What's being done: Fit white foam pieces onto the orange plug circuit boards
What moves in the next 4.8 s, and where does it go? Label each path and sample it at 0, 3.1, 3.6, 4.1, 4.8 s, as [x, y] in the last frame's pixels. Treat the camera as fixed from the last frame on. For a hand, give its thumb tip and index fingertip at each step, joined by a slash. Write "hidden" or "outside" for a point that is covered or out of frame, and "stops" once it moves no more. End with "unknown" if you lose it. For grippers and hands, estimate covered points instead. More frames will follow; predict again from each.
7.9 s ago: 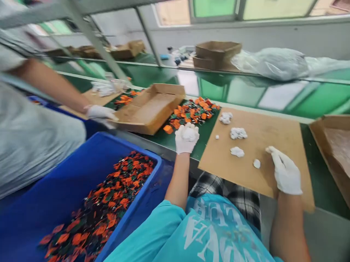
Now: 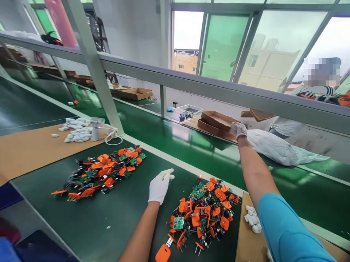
left hand: [168, 173]/[171, 170] [171, 172]/[174, 172] [168, 181]/[170, 182] unknown

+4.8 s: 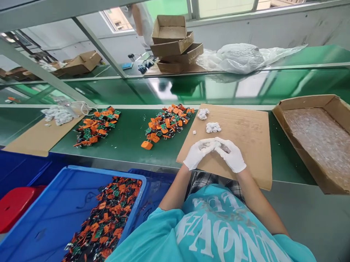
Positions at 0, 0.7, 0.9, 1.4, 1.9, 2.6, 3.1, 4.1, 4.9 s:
small white foam clump: [214, 145] [212, 147] [212, 147] [212, 150] [212, 147] [207, 142] stops
left hand: [215, 146]/[215, 141] [211, 146]/[213, 144] [210, 145]/[212, 143] [211, 147]/[212, 145] [213, 145]/[213, 143] [203, 142]/[206, 136] [194, 142]/[197, 135] [191, 142]/[193, 135] [206, 145]/[207, 137]
right hand: [217, 148]/[215, 139] [217, 145]/[217, 143] [217, 145]/[218, 142] [215, 150]/[216, 148] [221, 147]/[218, 145] [223, 141]/[222, 137] [222, 141]/[223, 136] [222, 142]/[221, 140] [210, 145]/[211, 143]

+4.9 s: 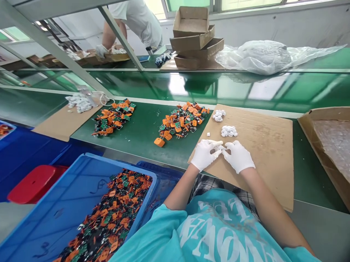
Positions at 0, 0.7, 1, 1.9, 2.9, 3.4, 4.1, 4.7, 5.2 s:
left hand: [220, 151]/[222, 143] [223, 135]/[228, 124] [228, 132]/[235, 124] [199, 120]/[202, 112] [198, 121]/[198, 120] [201, 123]/[200, 119] [198, 133]/[198, 129] [199, 137]/[199, 132] [217, 154]/[218, 141]
right hand: [224, 151]/[225, 149] [231, 138]/[232, 136] [233, 134]/[233, 135] [236, 137]/[235, 139] unknown

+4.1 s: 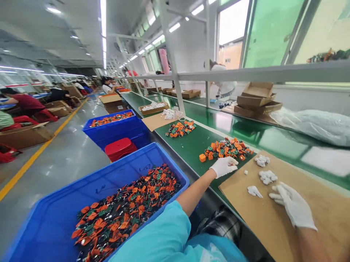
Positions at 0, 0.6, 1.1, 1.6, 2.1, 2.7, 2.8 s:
orange plug circuit board: hidden hidden [251, 189] [251, 204] [249, 198] [258, 208] [259, 208]
left hand: [236, 167]/[236, 163] [235, 171]/[235, 166] [253, 193]/[255, 183] [254, 200]/[257, 200] [252, 190]/[259, 194] [259, 199]/[263, 197] [260, 200]/[263, 197]
right hand: [275, 184]/[276, 183] [271, 186]/[274, 182] [256, 198]/[256, 188] [255, 206]/[254, 194] [254, 212]/[252, 204] [263, 210]/[258, 197] [264, 209]/[258, 199]

